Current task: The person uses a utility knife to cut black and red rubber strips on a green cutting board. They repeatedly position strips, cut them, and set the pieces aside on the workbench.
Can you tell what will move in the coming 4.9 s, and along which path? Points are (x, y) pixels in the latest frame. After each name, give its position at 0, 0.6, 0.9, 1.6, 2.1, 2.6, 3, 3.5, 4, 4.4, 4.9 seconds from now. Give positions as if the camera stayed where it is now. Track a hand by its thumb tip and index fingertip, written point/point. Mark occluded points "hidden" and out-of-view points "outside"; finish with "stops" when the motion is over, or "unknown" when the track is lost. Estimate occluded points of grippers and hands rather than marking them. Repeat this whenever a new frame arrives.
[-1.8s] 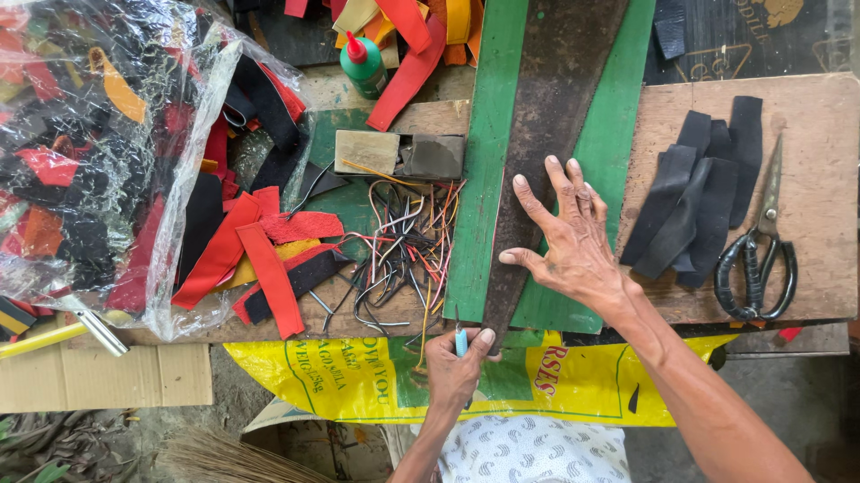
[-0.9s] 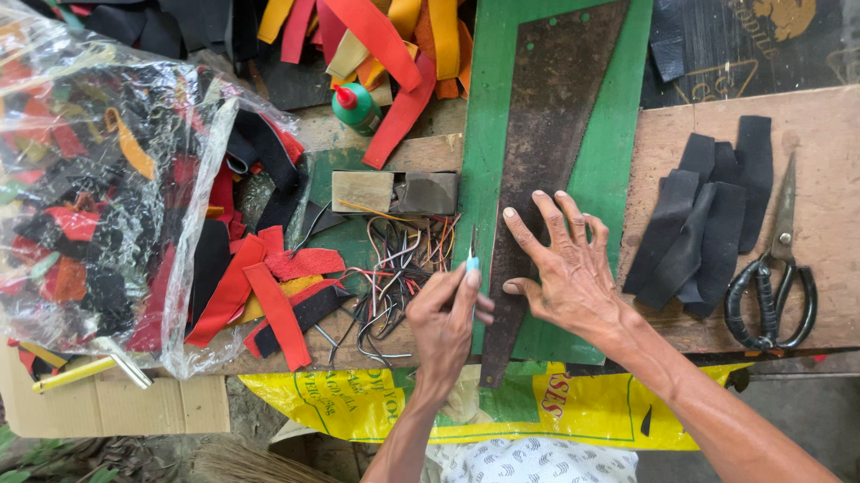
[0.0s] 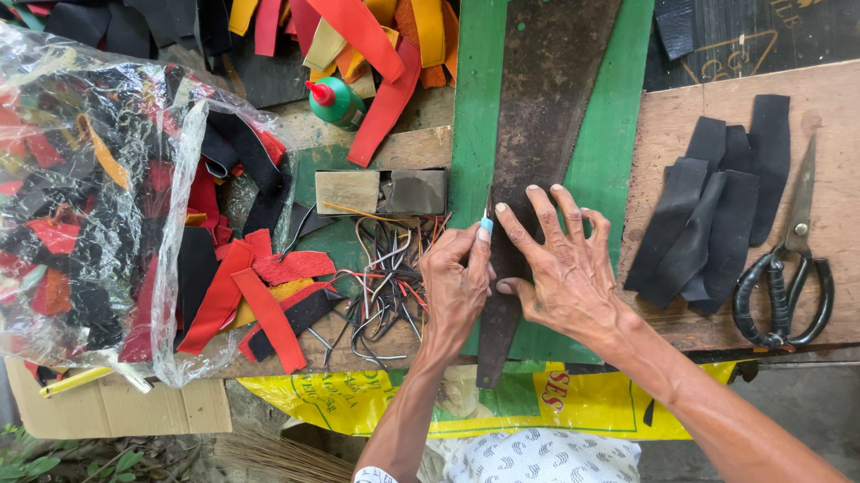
blue utility knife: (485, 229) (487, 234) (485, 265) (476, 341) (485, 229) (488, 232) (487, 275) (440, 323) (423, 257) (421, 259) (389, 231)
left hand: (486, 232)/(490, 222) (487, 241)/(488, 230) (485, 268)/(487, 258) (474, 348)/(475, 331) (485, 232)/(484, 220) (488, 235)/(488, 230) (486, 289)/(489, 282) (447, 335)/(450, 328) (409, 230)/(426, 240) (409, 235)/(425, 245) (395, 237)/(397, 221)

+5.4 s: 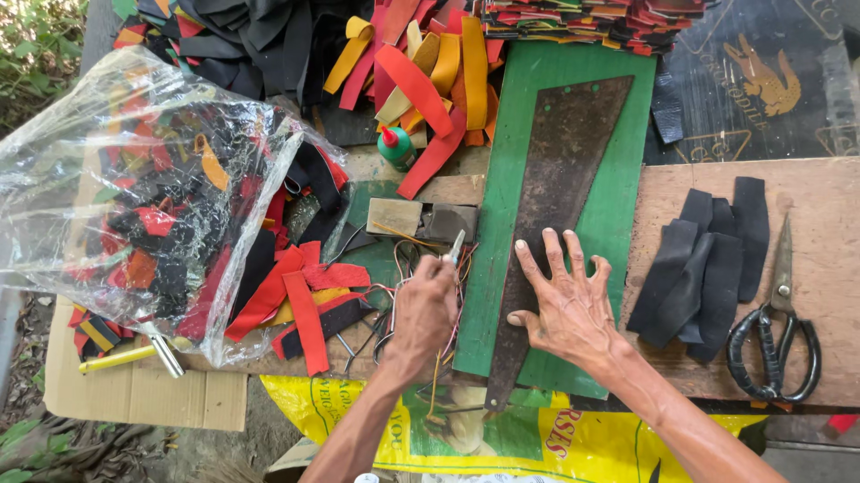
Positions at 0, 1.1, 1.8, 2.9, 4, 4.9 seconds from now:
blue utility knife: (451, 256) (430, 245) (443, 273) (409, 248) (503, 261) (507, 259)
left hand: (444, 269)/(444, 260) (439, 270)/(443, 261) (439, 260)/(451, 260) (412, 250)/(423, 260) (502, 267)/(506, 257) (505, 265)/(506, 265)

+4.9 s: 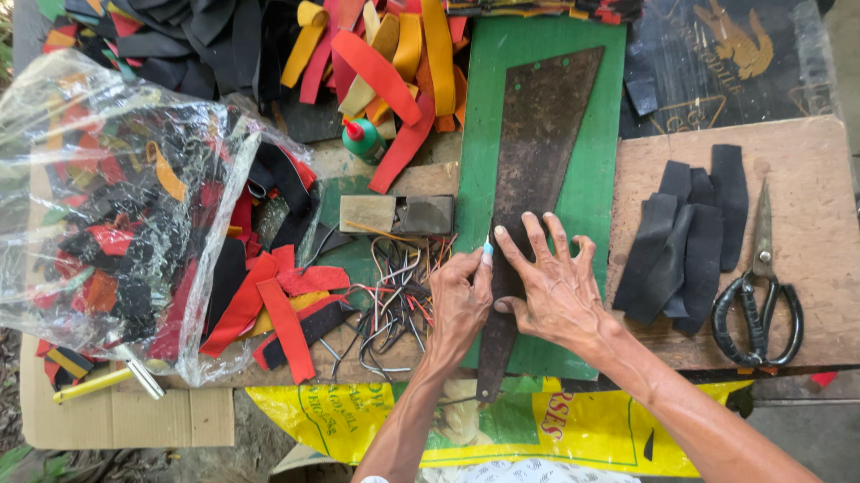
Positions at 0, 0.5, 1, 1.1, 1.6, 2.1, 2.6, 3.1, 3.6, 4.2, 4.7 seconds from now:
blue utility knife: (488, 251) (488, 267) (480, 341) (469, 335) (486, 257) (488, 254) (487, 259) (480, 332) (447, 286) (465, 291) (410, 313)
left hand: (486, 258)/(487, 257) (488, 275)/(490, 275) (479, 355)/(481, 345) (469, 343)/(471, 329) (487, 261)/(487, 250) (487, 259)/(487, 247) (488, 266)/(489, 269) (479, 340)/(481, 338) (453, 288)/(437, 273) (477, 289)/(468, 286) (424, 307)/(413, 309)

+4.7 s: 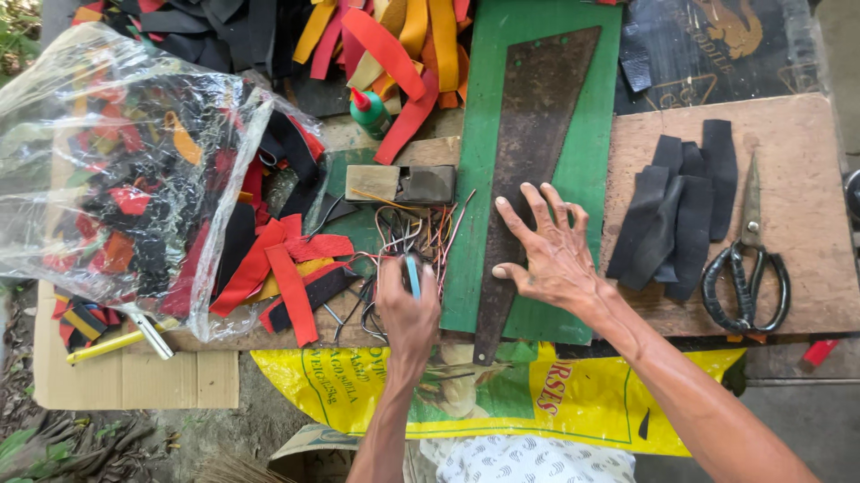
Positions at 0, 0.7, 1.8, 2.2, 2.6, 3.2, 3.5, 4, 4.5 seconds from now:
blue utility knife: (413, 276) (344, 326) (413, 342) (421, 356) (419, 351) (427, 354) (426, 341) (428, 321) (421, 313)
rusty saw blade: (527, 169) (470, 170) (491, 183) (498, 164) (498, 164) (498, 164) (519, 164) (516, 159) (508, 158)
crimson rubber strip: hidden (490, 250) (548, 153) (450, 26) stops
bright red rubber strip: (320, 247) (320, 247) (320, 247) (320, 247) (315, 245) (496, 259) (529, 232) (519, 230) (509, 239)
left hand: (425, 271)/(415, 272) (368, 306)/(358, 310) (431, 334)/(425, 335) (409, 325)/(434, 330) (407, 323)/(434, 326) (421, 324)/(442, 330) (445, 326)/(446, 325) (451, 318)/(441, 315) (440, 310)/(436, 308)
right hand: (497, 275)/(500, 204) (489, 262)/(523, 214) (528, 190)/(528, 164) (356, 246)/(352, 238) (330, 257)/(326, 238) (514, 227)/(512, 220) (560, 225)/(563, 195) (523, 262)/(531, 241) (544, 295)/(506, 269)

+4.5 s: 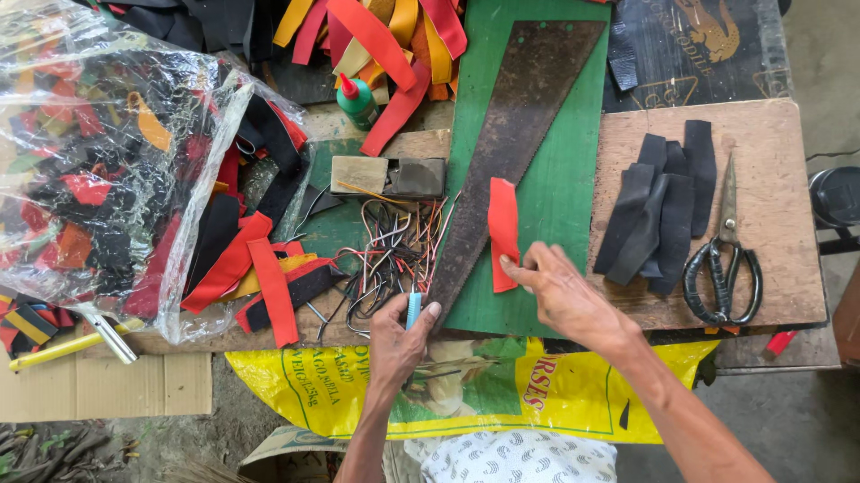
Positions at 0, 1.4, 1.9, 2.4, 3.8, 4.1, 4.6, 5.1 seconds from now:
blue utility knife: (414, 310) (388, 310) (460, 360) (453, 369) (456, 364) stops
rusty saw blade: (504, 152) (490, 156) (527, 162) (524, 176) (531, 182) (531, 176) stops
left hand: (434, 306)/(429, 305) (407, 292)/(413, 288) (476, 351)/(481, 348) (468, 357)/(472, 355) (479, 351)/(482, 355) (482, 350)/(484, 358) stops
right hand: (539, 290)/(501, 264) (494, 270)/(500, 228) (490, 284)/(496, 244) (516, 297)/(507, 278) (506, 247)/(509, 206) (509, 243)/(509, 201) stops

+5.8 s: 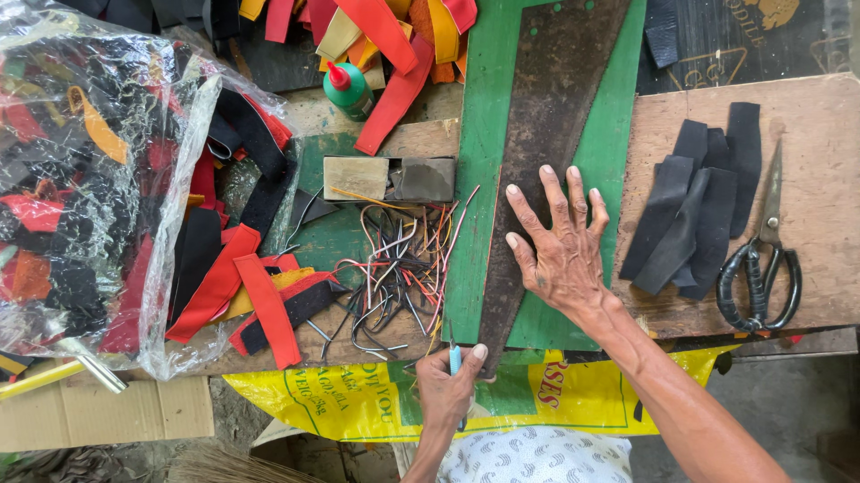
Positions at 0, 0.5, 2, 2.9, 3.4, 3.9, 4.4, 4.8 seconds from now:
blue utility knife: (456, 360) (454, 361) (453, 359) (451, 360) (433, 312) (499, 201) (500, 198) (499, 212)
left hand: (482, 348)/(484, 361) (481, 346)/(483, 358) (480, 346)/(482, 355) (478, 347)/(482, 362) (441, 318)/(432, 283) (502, 207)/(505, 197) (501, 203)/(501, 203) (501, 215)/(501, 217)
right hand: (513, 238)/(511, 193) (505, 253)/(510, 195) (498, 277)/(512, 193) (500, 275)/(510, 193) (504, 264)/(512, 190) (527, 258)/(514, 181) stops

